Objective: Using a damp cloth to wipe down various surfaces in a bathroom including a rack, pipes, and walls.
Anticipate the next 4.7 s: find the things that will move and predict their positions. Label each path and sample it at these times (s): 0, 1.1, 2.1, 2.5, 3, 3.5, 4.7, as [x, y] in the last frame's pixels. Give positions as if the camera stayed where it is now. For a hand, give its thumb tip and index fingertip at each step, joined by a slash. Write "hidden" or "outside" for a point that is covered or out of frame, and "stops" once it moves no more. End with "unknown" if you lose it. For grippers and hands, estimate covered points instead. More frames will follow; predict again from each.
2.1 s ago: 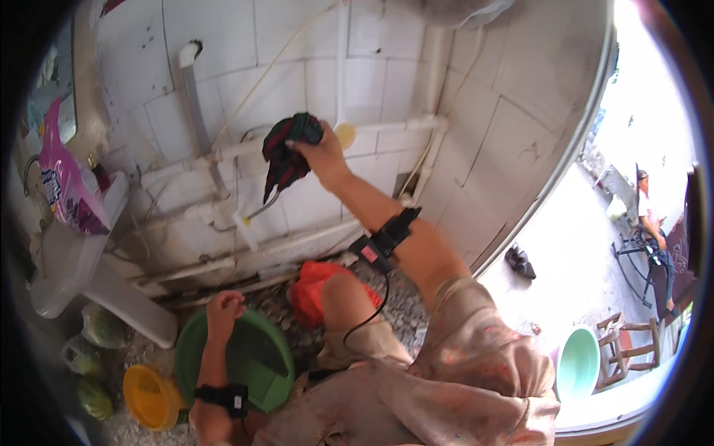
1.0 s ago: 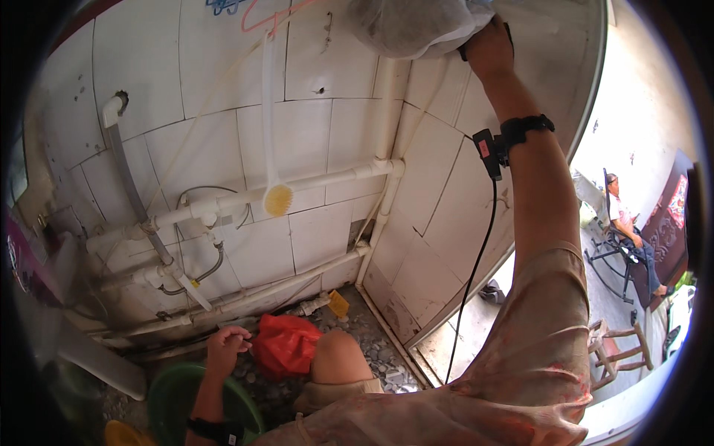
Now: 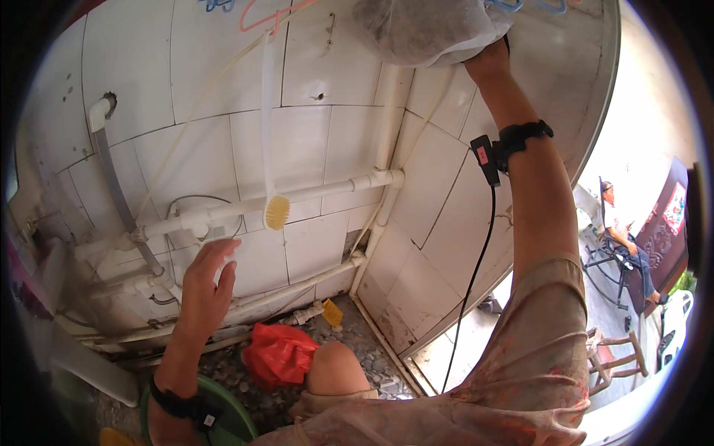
dark red and green cloth: [494, 47] [439, 102] [487, 141] [407, 259] [424, 225] [418, 246] [421, 256]
left hand: [227, 258]/[233, 235] [222, 273]/[227, 254] [238, 299]/[246, 287] [247, 311]/[259, 299] [272, 295]/[279, 283] [298, 293]/[305, 285] [302, 318]/[306, 313]
right hand: [465, 32]/[458, 12] [442, 105]/[436, 87] [501, 139]/[495, 113] [410, 268]/[408, 265] [427, 221]/[422, 214] [422, 243]/[416, 236] [426, 245]/[415, 233]

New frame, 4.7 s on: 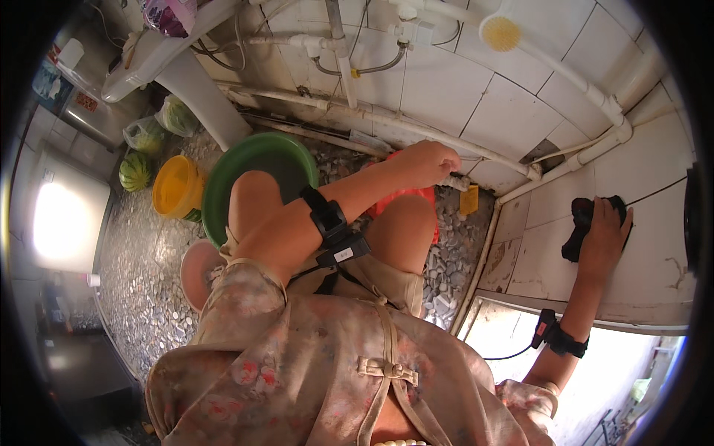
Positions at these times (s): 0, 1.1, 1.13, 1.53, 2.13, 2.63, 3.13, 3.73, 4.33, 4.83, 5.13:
dark red and green cloth: [587, 225] [580, 237] [580, 240] [583, 207] hidden [657, 150] [649, 125] [650, 132] [643, 139] [644, 143] [651, 132]
left hand: [448, 168]/[453, 168] [468, 162]/[476, 163] [469, 162]/[477, 163] [457, 136]/[466, 136] [471, 162]/[478, 165] [463, 174]/[470, 178] [455, 159]/[462, 165] [458, 180]/[465, 182] stops
right hand: [599, 221]/[600, 200] [585, 229]/[582, 215] [587, 231]/[582, 216] [598, 203]/[608, 185] unknown

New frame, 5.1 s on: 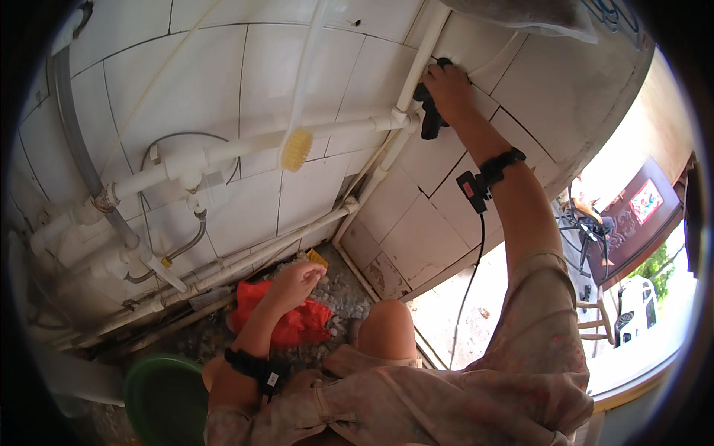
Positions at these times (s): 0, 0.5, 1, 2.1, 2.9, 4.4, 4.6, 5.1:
dark red and green cloth: [434, 99] [411, 44] [393, 132] [408, 203] [437, 210] [347, 219] [275, 196] [296, 183]
left hand: [318, 276]/[323, 272] [319, 270]/[324, 267] [362, 193]/[355, 164] [410, 205]/[404, 188] [435, 207]/[424, 194] [327, 204]/[325, 205] [279, 189]/[269, 186] [304, 200]/[307, 188]
right hand: [438, 88]/[430, 79] [425, 37]/[453, 17] [407, 121]/[410, 109] [425, 212]/[423, 194] [454, 224]/[456, 205] [367, 209]/[371, 194] [346, 232]/[349, 215] [337, 241]/[333, 231]

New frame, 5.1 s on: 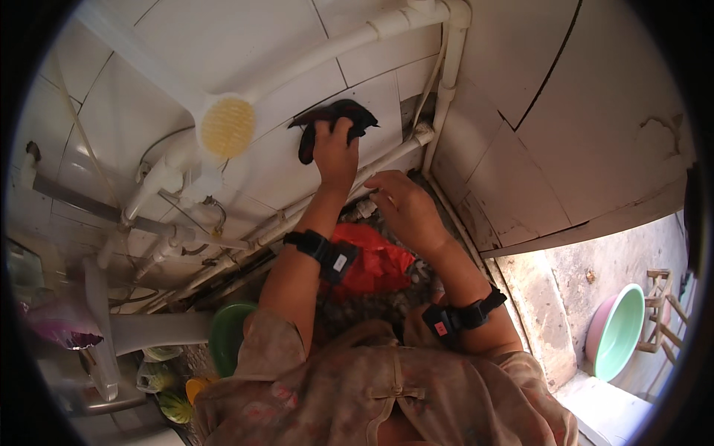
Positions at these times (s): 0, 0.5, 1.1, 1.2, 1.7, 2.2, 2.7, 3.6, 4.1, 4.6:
dark red and green cloth: [334, 123] [291, 122] [274, 93] [270, 91] [355, 36] [379, 35] [353, 62] [364, 49] [366, 79] [353, 84]
left hand: [351, 140]/[347, 127] [304, 140]/[295, 121] [290, 123]/[268, 88] [290, 115]/[264, 83] [377, 67]/[387, 31] [390, 58]/[403, 33] [366, 84]/[379, 60] [385, 84]/[393, 62] [349, 119]/[355, 104] [346, 120]/[354, 104]
right hand: [378, 197]/[372, 185] [368, 196]/[361, 184] [374, 209]/[365, 200] [376, 209]/[367, 200] [380, 215]/[373, 204] [377, 216]/[369, 205] [389, 162]/[391, 131] [381, 81]/[390, 49] [376, 52]/[390, 21] [366, 69]/[376, 39]

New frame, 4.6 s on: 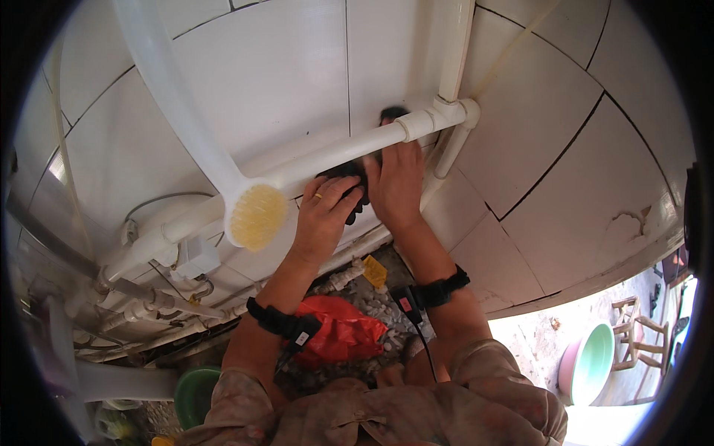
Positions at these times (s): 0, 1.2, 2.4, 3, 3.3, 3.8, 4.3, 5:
dark red and green cloth: [359, 169] [342, 200] [310, 227] [309, 246] [328, 194] [346, 181] [341, 275] [164, 431]
left hand: [347, 205]/[357, 190] [306, 209]/[313, 166] [299, 257]/[303, 240] [309, 259]/[312, 243] [314, 251]/[317, 235] [328, 254]/[339, 239] [314, 273]/[315, 265] [127, 440]/[117, 427]
right hand: [372, 155]/[388, 126] [353, 163]/[370, 125] [281, 181]/[267, 151] [264, 202]/[250, 186] [289, 140]/[300, 96] [360, 100]/[414, 82] [360, 189]/[385, 171] [159, 386]/[139, 382]

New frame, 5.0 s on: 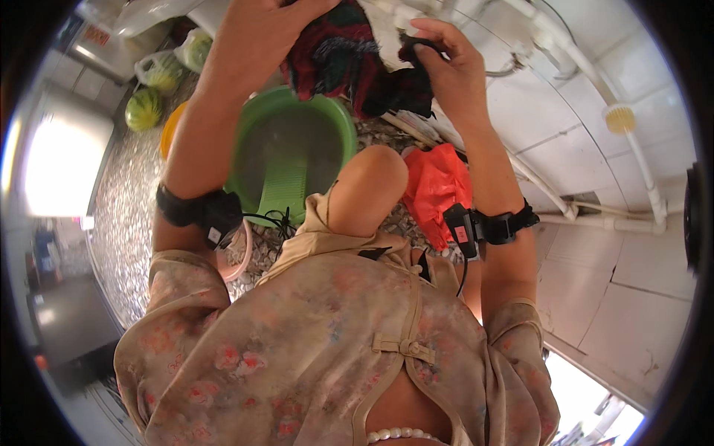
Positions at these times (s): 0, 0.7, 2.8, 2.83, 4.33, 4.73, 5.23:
dark red and green cloth: [351, 61] [287, 135] [288, 133] [291, 136] [288, 135] [286, 135] [275, 137]
left hand: [316, 10]/outside [269, 134]/[269, 124] [267, 150]/[269, 141] [271, 157]/[273, 148] [272, 129]/[296, 132] [277, 127]/[290, 124] [269, 129]/[280, 125]
right hand: [414, 47]/[406, 23] [300, 103]/[291, 97] [316, 134]/[316, 127] [318, 138]/[318, 132] [301, 136]/[289, 120] [293, 132]/[282, 116] [274, 123]/[284, 121]

